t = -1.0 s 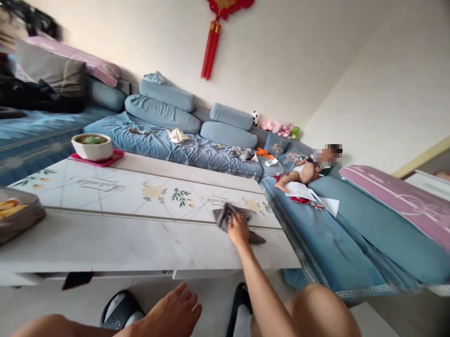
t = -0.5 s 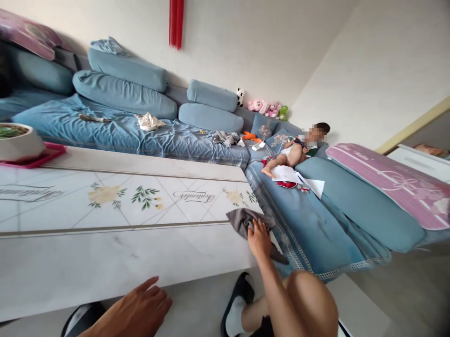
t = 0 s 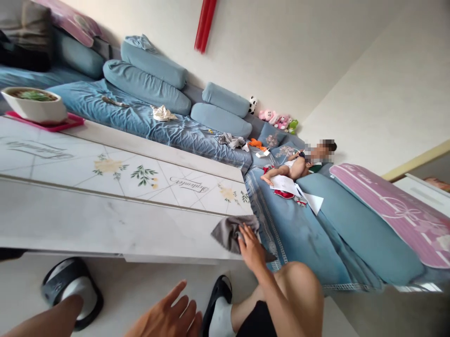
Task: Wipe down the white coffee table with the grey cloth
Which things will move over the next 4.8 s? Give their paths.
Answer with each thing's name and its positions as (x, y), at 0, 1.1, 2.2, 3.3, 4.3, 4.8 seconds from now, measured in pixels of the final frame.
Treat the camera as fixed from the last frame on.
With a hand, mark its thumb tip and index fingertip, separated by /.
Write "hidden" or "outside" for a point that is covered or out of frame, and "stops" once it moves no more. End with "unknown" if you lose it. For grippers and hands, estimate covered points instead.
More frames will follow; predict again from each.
grey cloth: (238, 234) (240, 210) (237, 218) (229, 218) (223, 234) (224, 227)
right hand: (238, 234)/(235, 224) (248, 215)/(247, 208) (239, 224)/(237, 215) (233, 224)/(230, 214) (231, 237)/(230, 224) (230, 232)/(228, 220)

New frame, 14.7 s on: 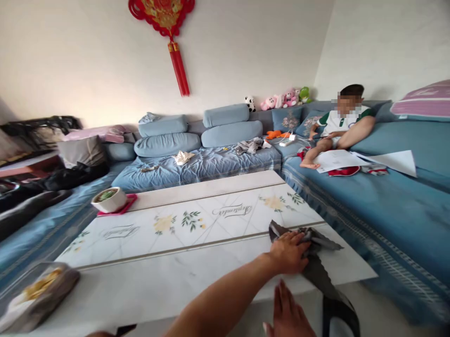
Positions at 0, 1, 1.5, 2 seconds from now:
grey cloth: (304, 246) (157, 295) (181, 287) (124, 266)
left hand: (309, 261)/(308, 241) (151, 314)/(164, 288) (188, 296)/(192, 273) (130, 262)/(135, 249)

